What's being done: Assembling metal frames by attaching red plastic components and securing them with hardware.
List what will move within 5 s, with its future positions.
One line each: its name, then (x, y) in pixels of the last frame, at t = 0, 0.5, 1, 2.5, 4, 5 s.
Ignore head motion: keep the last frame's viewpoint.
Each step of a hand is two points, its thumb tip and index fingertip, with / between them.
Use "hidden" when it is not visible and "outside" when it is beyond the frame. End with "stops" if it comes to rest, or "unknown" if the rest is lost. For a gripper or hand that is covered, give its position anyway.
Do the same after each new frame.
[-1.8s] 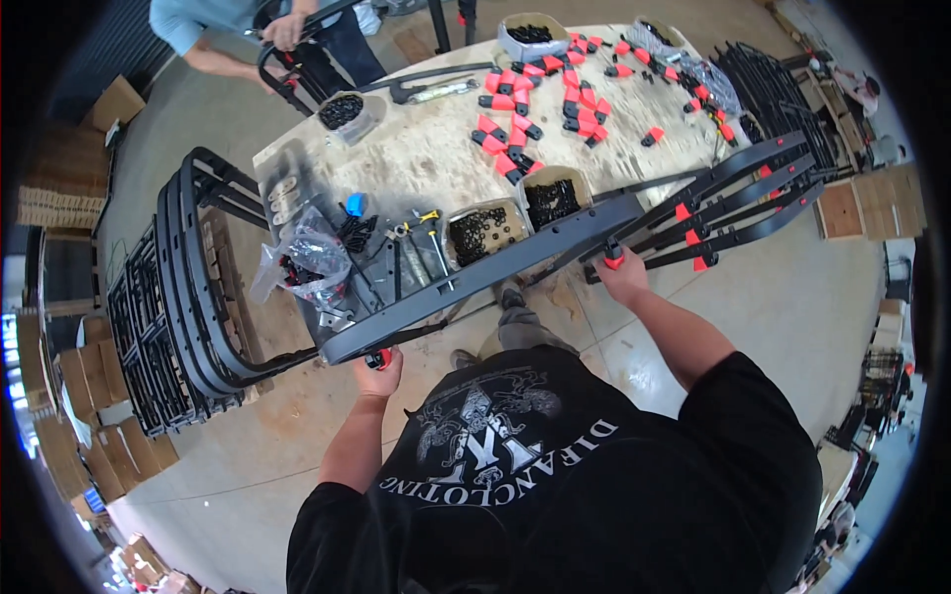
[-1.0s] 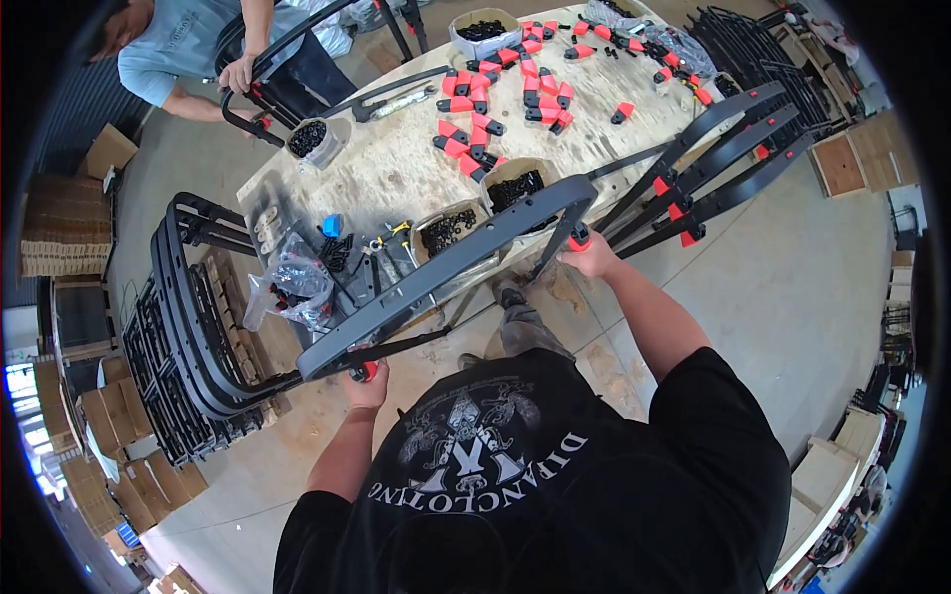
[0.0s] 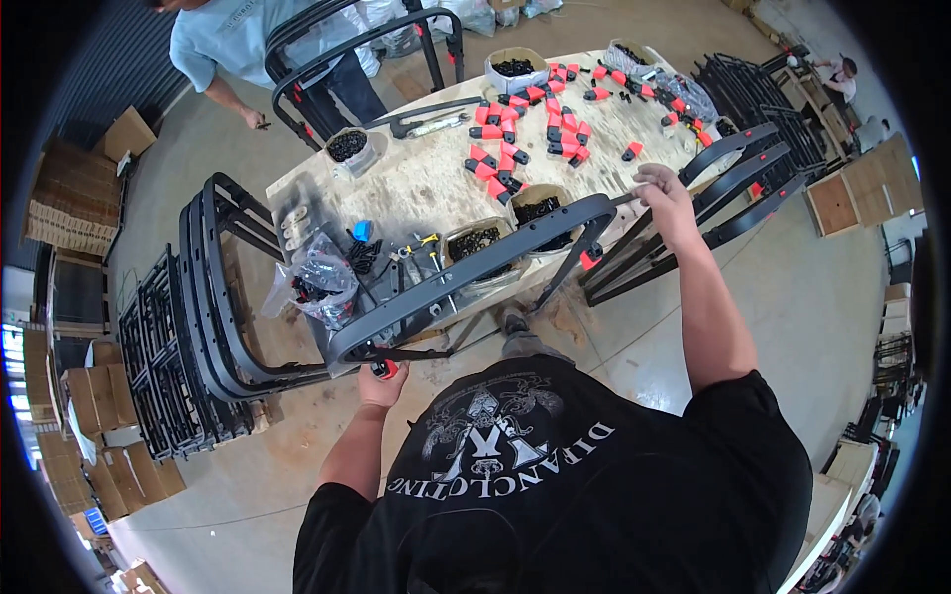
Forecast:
black U-shaped metal frame with red fittings: (468, 270) (448, 282) (436, 290) (436, 290) (436, 290) (471, 261)
small red and black latch insert: hidden hidden (296, 285) (323, 312) (425, 278) (432, 277)
left hand: (406, 364)/(391, 356) (408, 364)/(392, 354) (318, 302)/(311, 293) (316, 324)/(325, 292) (431, 287)/(419, 276) (441, 287)/(430, 271)
right hand: (638, 192)/(635, 175) (443, 162)/(452, 148) (438, 211)/(445, 200) (444, 203)/(460, 200) (438, 200)/(458, 200) (435, 201)/(457, 200)

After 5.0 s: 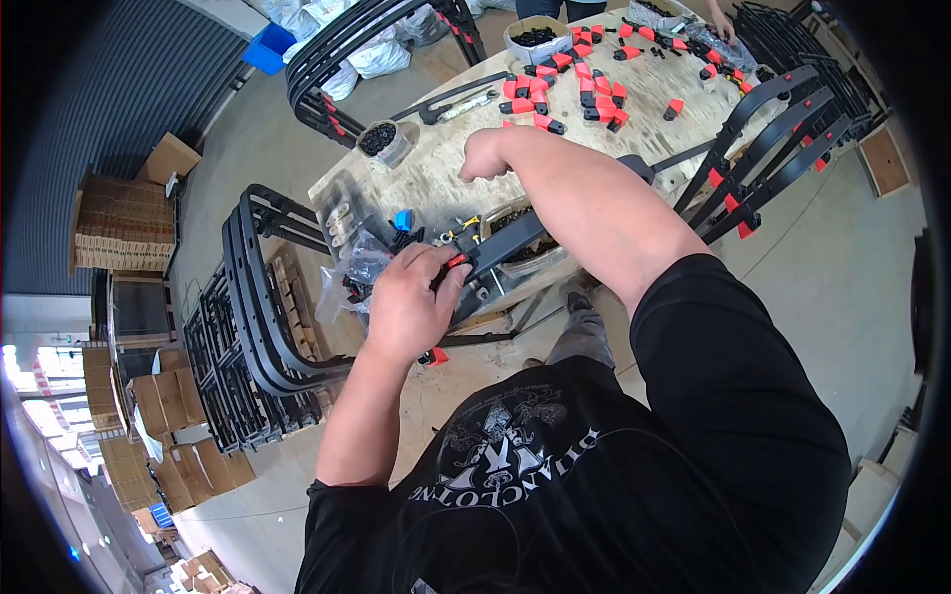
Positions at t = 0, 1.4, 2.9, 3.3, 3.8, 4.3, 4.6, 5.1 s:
black U-shaped metal frame with red fittings: (502, 242) (505, 243) (521, 228) (495, 245) (491, 259) (543, 356) (593, 332) (811, 261)
small red and black latch insert: (453, 263) (459, 263) hidden hidden (460, 277) (512, 392) (624, 361) (836, 264)
left hand: (464, 273)/(451, 257) (455, 276)/(449, 269) (535, 241)/(511, 225) (467, 250)/(472, 260) (458, 274)/(467, 254) (483, 364)/(451, 352) (460, 342)/(443, 333) (675, 283)/(670, 284)
right hand: (465, 183)/(489, 180) (465, 181)/(488, 178) (460, 179)/(481, 174) (466, 174)/(487, 172) (477, 174)/(497, 172) (481, 264)/(492, 255) (580, 254)/(585, 246) (812, 230)/(800, 240)

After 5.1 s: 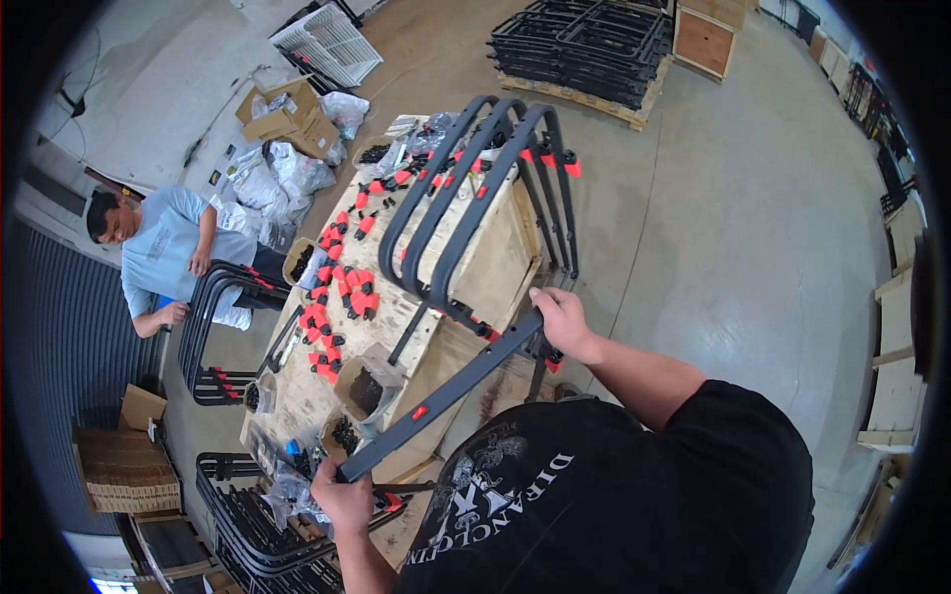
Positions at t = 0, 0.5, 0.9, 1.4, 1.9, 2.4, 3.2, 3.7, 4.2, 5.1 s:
black U-shaped metal frame with red fittings: (443, 396) (539, 233) (545, 183) (538, 185) (534, 188) (520, 248) stops
black U-shaped metal frame: (223, 532) (223, 532) (223, 532) (223, 532) (223, 532) (223, 532) (223, 532) (233, 531) (256, 584) (391, 573)
small red and black latch insert: (421, 411) (537, 243) (555, 192) (549, 190) (539, 199) (504, 236) (439, 308) stops
left hand: (358, 469)/(347, 474) (469, 348)/(457, 355) (490, 291)/(480, 298) (490, 288)/(481, 298) (452, 310)/(434, 293) (546, 307)/(540, 296) (305, 525)/(294, 524) (260, 562)/(269, 564) outside (443, 553)/(436, 551)
right hand: (533, 294)/(534, 308) (632, 152)/(635, 153) (693, 368)/(700, 370) (680, 353)/(683, 358) (648, 349)/(649, 351) (683, 397)/(682, 400) (537, 415)/(546, 410) (482, 422)/(491, 412) (548, 401)/(556, 395) (401, 540)/(386, 521)

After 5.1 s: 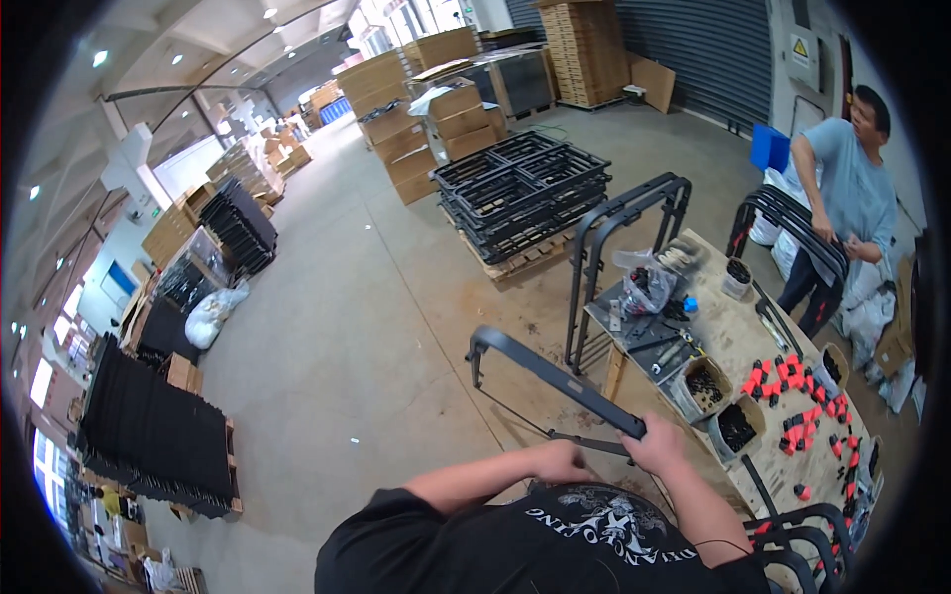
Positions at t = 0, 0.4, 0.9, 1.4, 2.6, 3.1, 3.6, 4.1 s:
black U-shaped metal frame: (557, 379) (524, 412) (589, 438) (696, 446) (702, 376) (722, 378) (715, 372) (715, 372)
left hand: (586, 473)/(584, 459) (452, 382)/(443, 378) (493, 392)/(484, 402) (624, 340)/(621, 355) (641, 280)/(641, 292) (680, 311)/(681, 304) (603, 370)/(600, 369) (615, 381)/(611, 380)
right hand: (619, 440)/(638, 426) (593, 437)/(613, 421) (679, 460)/(694, 459) (751, 510)/(763, 510) (748, 451)/(766, 444) (742, 426)/(743, 422) (720, 443)/(721, 445) (737, 427)/(733, 425)

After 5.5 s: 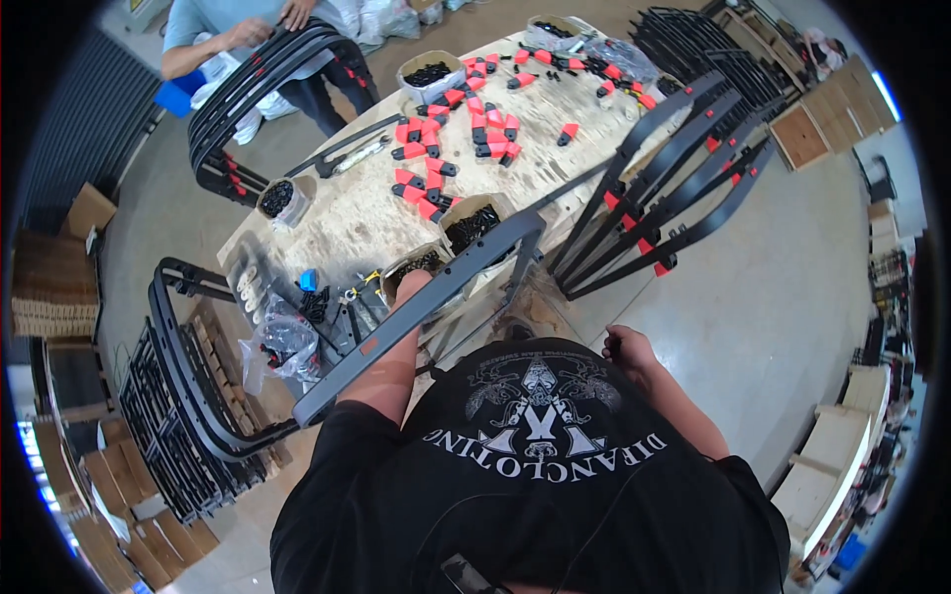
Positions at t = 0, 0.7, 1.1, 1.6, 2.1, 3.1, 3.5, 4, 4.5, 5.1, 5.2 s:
red and black plastic connector: (429, 211) (429, 211) (429, 211) (429, 211) (429, 211) hidden hidden (387, 290) (405, 325) (429, 371) (434, 368)
red and black plastic connector: (440, 199) (440, 199) (440, 199) (440, 199) (440, 199) (457, 202) (439, 212) (412, 292) (424, 287) (439, 281) (439, 281)
handful of black bolts: (611, 345) (585, 341) (596, 333) (599, 315) (562, 307) (632, 302) hidden hidden hidden (526, 336) (538, 338)
left hand: (434, 283)/(428, 283) (433, 279)/(429, 274) (444, 281)/(440, 277) (446, 285)/(441, 279) (447, 287)/(440, 283) (453, 190)/(404, 191) (429, 198)/(391, 192) (407, 271)/(393, 268) (395, 291)/(391, 291) (446, 372)/(441, 373) (447, 371)/(443, 369)
right hand: (609, 325)/(612, 335) (580, 322)/(582, 329) (590, 315)/(592, 322) (591, 297)/(593, 304) (549, 289)/(550, 299) (623, 289)/(626, 302) (623, 290)/(628, 303) (576, 275)/(583, 289) (548, 283)/(549, 290) (514, 311)/(528, 332) (527, 311)/(538, 333)

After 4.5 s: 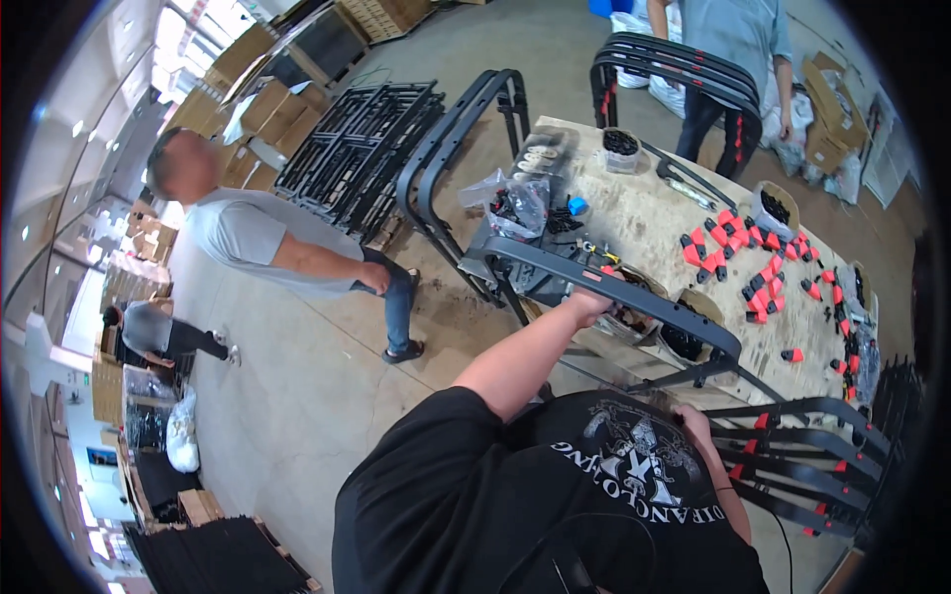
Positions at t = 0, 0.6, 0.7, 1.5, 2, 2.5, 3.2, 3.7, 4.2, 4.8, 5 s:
red and black plastic connector: (592, 303) (567, 341) (572, 344) (556, 378) (627, 378) (656, 407) (674, 396) (670, 392) (675, 396) (676, 405) (682, 403)
handful of black bolts: hidden (636, 406) (641, 416) (674, 428) (675, 434) (703, 413) (694, 381) hidden hidden (686, 411) (692, 409)
left hand: (618, 280)/(615, 277) (577, 355)/(572, 351) (578, 355)/(577, 351) (565, 379)/(560, 381) (639, 390)/(628, 378) (673, 413)/(673, 407) (686, 401)/(685, 393) (680, 395)/(678, 393) (688, 394)/(684, 395) (678, 420)/(690, 409) (676, 417)/(683, 409)
right hand: (675, 408)/(669, 412) (653, 386)/(640, 407) (659, 395)/(645, 415) (678, 420)/(671, 434) (681, 430)/(670, 439) (708, 405)/(697, 422) (704, 374)/(688, 382) (708, 371)/(694, 374) (717, 374)/(697, 379) (730, 393)/(691, 387) (719, 393)/(691, 389)

